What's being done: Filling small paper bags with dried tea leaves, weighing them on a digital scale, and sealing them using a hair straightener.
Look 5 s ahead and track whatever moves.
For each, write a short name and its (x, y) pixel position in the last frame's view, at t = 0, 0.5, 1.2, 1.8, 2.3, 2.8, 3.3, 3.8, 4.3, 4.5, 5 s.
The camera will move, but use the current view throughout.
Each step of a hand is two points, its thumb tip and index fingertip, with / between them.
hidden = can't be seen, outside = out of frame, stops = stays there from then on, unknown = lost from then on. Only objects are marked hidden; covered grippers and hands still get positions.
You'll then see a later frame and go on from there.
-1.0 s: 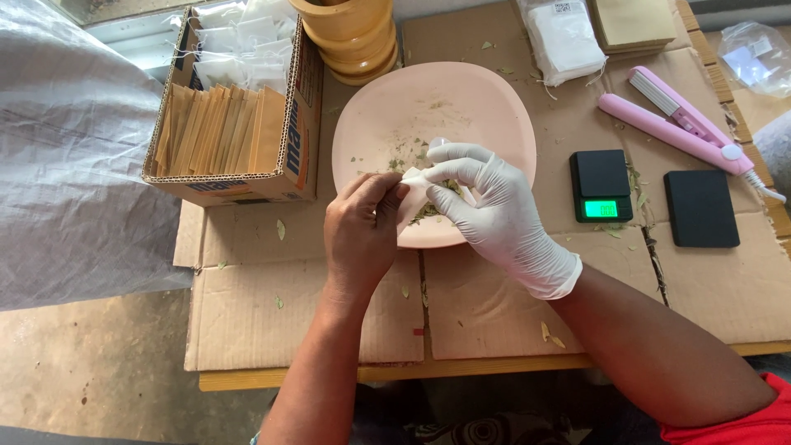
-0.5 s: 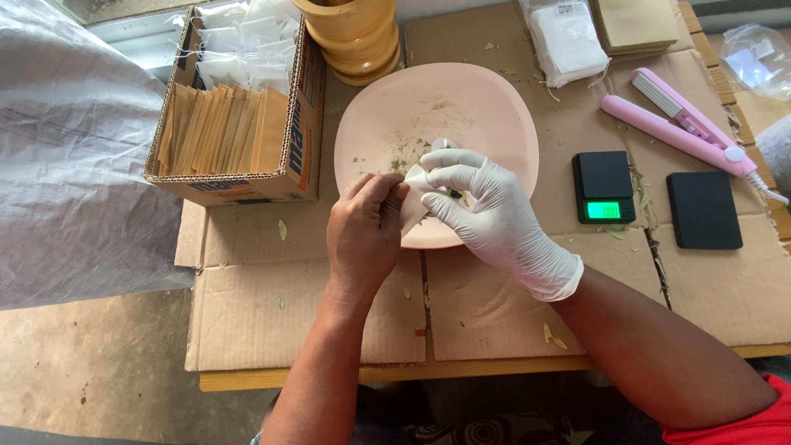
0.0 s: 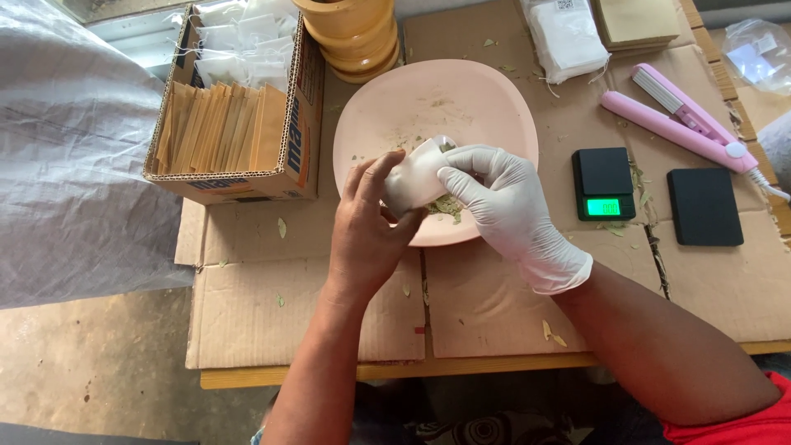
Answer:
small white tea bag: (415, 178) (410, 175) (397, 177) (400, 175) (401, 177) (400, 172) (393, 149) (423, 161) (436, 174) (436, 178) (430, 182)
left hand: (422, 210)/(399, 151) (400, 197)/(393, 169) (376, 198)/(381, 165) (375, 193)/(392, 149) (375, 191)/(391, 160) (373, 189)/(386, 158) (386, 180)/(368, 133) (423, 194)/(397, 153) (425, 194)/(417, 177) (439, 204)/(424, 181) (431, 208)/(405, 166)
right hand: (436, 173)/(436, 170) (431, 173)/(428, 168) (451, 158)/(441, 149) (462, 154)/(452, 145) (462, 154)/(453, 147) (463, 155)/(455, 146) (466, 153)/(458, 141) (435, 183)/(444, 152) (442, 161)/(445, 163) (446, 164)/(444, 162) (451, 162)/(450, 144)

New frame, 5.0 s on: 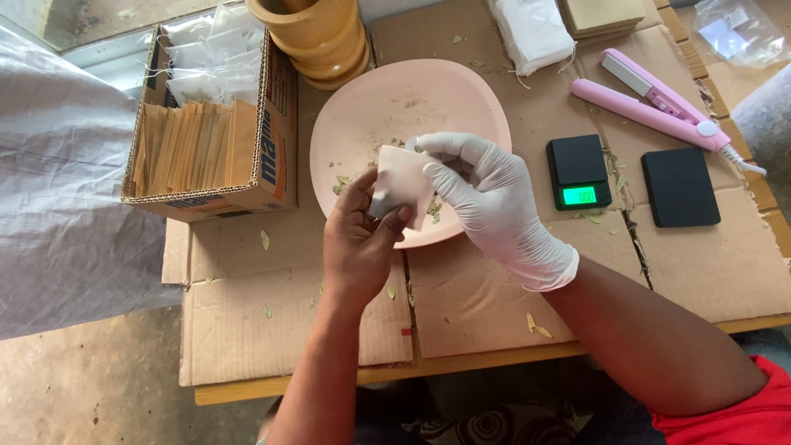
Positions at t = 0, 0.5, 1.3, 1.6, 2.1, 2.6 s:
small white tea bag: (402, 184) (398, 186) (391, 185) (391, 186) (393, 187) (380, 186)
left hand: (406, 210)/(377, 170) (422, 214)/(377, 163) (393, 198)/(375, 172) (390, 197)/(378, 176) (392, 197)/(384, 182) (372, 200)/(363, 181)
right hand: (418, 164)/(415, 146) (416, 174)/(414, 153) (408, 183)/(409, 160) (403, 186)/(407, 167) (407, 185)/(407, 179) (421, 163)/(412, 154)

